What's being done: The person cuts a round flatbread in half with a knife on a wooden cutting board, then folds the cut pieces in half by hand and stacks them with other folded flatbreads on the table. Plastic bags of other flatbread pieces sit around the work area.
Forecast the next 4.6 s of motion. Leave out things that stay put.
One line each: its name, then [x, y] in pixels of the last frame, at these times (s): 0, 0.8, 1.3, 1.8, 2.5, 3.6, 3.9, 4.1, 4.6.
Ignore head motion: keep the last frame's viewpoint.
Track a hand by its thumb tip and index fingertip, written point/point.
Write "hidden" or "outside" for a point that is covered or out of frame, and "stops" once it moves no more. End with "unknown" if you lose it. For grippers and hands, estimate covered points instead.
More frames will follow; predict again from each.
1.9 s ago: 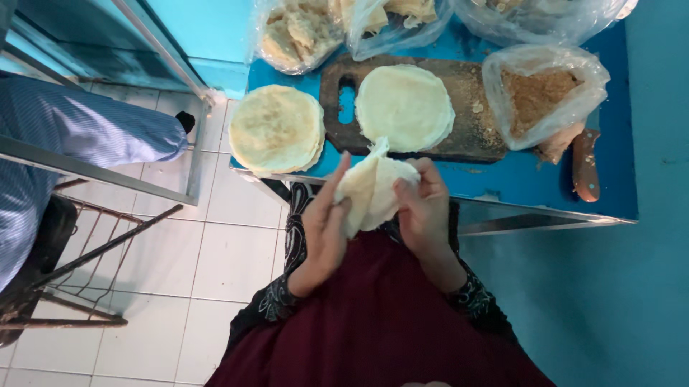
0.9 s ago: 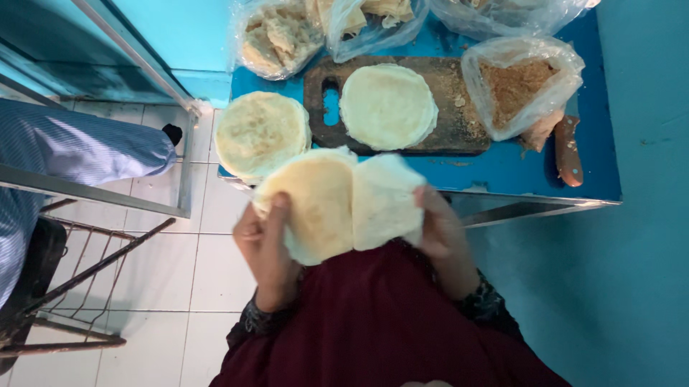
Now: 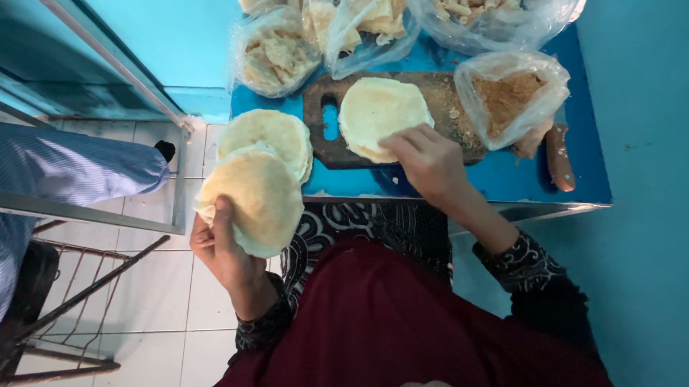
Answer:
small bunch of thin round flatbreads: [252, 202] [328, 174] [340, 167] [341, 174] [341, 169] [335, 196] [342, 208] [325, 201] [215, 203]
thin pale round flatbread: hidden hidden hidden hidden hidden [377, 184] [372, 205] [373, 197] [487, 160]
left hand: [219, 201]/[225, 182] [307, 194]/[305, 151] [331, 188]/[332, 154] [309, 189]/[331, 157] [345, 195]/[329, 158] [324, 203]/[323, 194] [329, 216]/[331, 206] [295, 201]/[297, 194] [171, 226]/[173, 202]
right hand: [397, 153]/[385, 142] [347, 204]/[349, 193] [340, 212]/[349, 195] [349, 193]/[351, 187] [356, 194]/[352, 190] [396, 190]/[387, 164] [370, 192]/[375, 178] [394, 183]/[378, 168] [499, 176]/[511, 135]

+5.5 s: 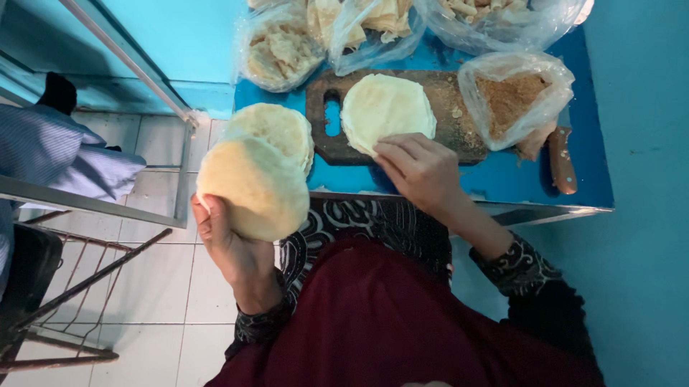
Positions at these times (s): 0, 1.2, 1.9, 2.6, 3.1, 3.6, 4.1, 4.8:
small bunch of thin round flatbreads: [253, 190] [334, 176] [334, 179] [334, 188] [331, 200] [237, 189] [262, 187] [270, 191]
thin pale round flatbread: hidden hidden hidden hidden [378, 196] [537, 136] [382, 115] [385, 117]
left hand: [204, 198]/[215, 181] [320, 191]/[316, 154] [316, 184]/[328, 159] [332, 199]/[328, 165] [306, 191]/[322, 172] [206, 202]/[216, 168] [225, 197]/[239, 167] [231, 199]/[247, 168]
right hand: [381, 157]/[379, 144] [351, 211]/[349, 204] [355, 210]/[354, 205] [388, 201]/[377, 178] [404, 180]/[379, 165] [549, 133]/[541, 113] [399, 147]/[390, 143] [426, 135]/[416, 125]

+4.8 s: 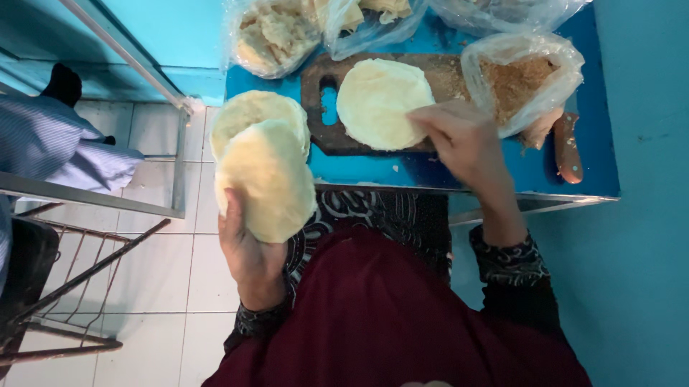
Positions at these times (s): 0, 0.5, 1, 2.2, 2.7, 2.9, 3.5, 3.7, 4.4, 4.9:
small bunch of thin round flatbreads: [266, 183] [328, 174] [340, 174] [343, 206] [361, 208] [356, 192] [211, 155] [227, 151] [225, 144] [230, 150]
thin pale round flatbread: hidden hidden hidden [410, 194] [408, 133] [407, 107] [404, 31] [376, 52] [373, 36] [376, 42]
left hand: [226, 191]/[241, 159] [273, 177]/[322, 147] [330, 185]/[320, 141] [321, 202]/[334, 174] [350, 197]/[352, 152] [363, 181]/[343, 120] [183, 143]/[161, 117] [196, 136]/[177, 109] [197, 130]/[180, 103] [200, 134]/[184, 107]
right hand: [429, 122]/[417, 111] [333, 209]/[337, 193] [363, 186]/[358, 180] [401, 200]/[402, 179] [391, 184]/[392, 161] [371, 178]/[365, 155] [441, 69]/[440, 66] [409, 64]/[416, 66] [407, 72]/[403, 55] [415, 108]/[417, 67]

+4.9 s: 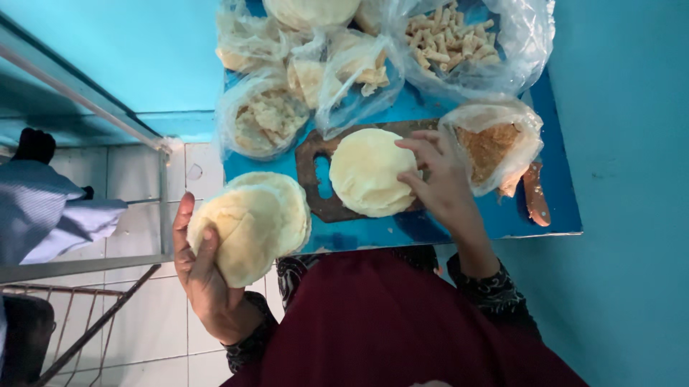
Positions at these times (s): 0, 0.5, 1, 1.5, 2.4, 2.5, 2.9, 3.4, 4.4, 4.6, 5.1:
small bunch of thin round flatbreads: [237, 234] [255, 214] [354, 202] [350, 194] [359, 190] [363, 190] [377, 198] [376, 199] [374, 199] [382, 191] [381, 190]
thin pale round flatbread: [372, 170] [382, 176] [400, 180] stops
left hand: [210, 228]/[189, 199] [224, 220]/[208, 181] [308, 188]/[329, 151] [300, 197]/[345, 165] [317, 195]/[344, 155] [333, 195]/[353, 157] [350, 199]/[354, 161] [369, 207]/[375, 206] [368, 209]/[366, 199] [374, 213]/[374, 207] [372, 213]/[372, 209]
right hand: [400, 178]/[400, 144] [380, 207]/[383, 195] [381, 213]/[385, 165] [378, 225]/[368, 185] [374, 219]/[370, 212] [377, 218]/[372, 211] [388, 205]/[386, 202] [395, 195]/[387, 195] [404, 192]/[431, 176] [385, 207]/[410, 174] [382, 204]/[383, 194]

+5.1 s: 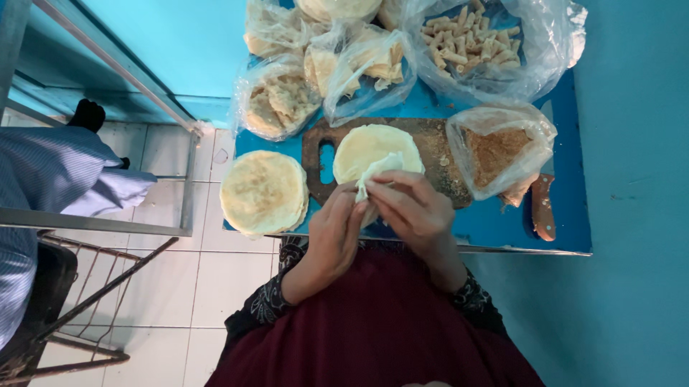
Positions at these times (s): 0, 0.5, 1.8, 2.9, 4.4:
small bunch of thin round flatbreads: [375, 181] [378, 190] [370, 202] [244, 189] [267, 194]
thin pale round flatbread: hidden hidden [400, 194] [392, 160] [366, 158]
left hand: [365, 203]/[366, 199] [366, 206]/[369, 199] [355, 194]/[351, 186] [193, 208]/[209, 207] [226, 205]/[235, 207]
right hand: [374, 194]/[374, 182] [386, 189]/[397, 176] [398, 192]/[417, 178] [418, 164]/[415, 139] [345, 186]/[350, 183]

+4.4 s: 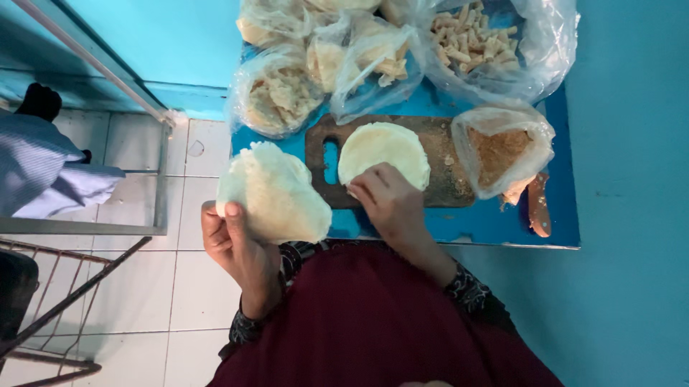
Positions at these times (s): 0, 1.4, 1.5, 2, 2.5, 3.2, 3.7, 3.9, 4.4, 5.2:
small bunch of thin round flatbreads: [272, 196] [345, 191] [349, 195] [346, 187] [341, 183] [354, 187] [362, 182] [356, 191] [355, 185] [381, 203]
left hand: [229, 208]/[237, 210] [286, 182]/[346, 161] [287, 182]/[343, 163] [326, 213]/[348, 174] [304, 193]/[340, 165] [333, 190]/[348, 187] [344, 201]/[355, 178] [337, 194]/[345, 173] [323, 186]/[334, 181] [359, 221]/[352, 204]
right hand: [352, 186]/[357, 183] [358, 238]/[352, 200] [377, 204]/[375, 174] [355, 207]/[364, 188] [392, 191]/[387, 181] [381, 197]/[391, 189] [385, 181]/[391, 173] [392, 181]/[401, 169] [406, 182]/[399, 148] [397, 194]/[402, 172]

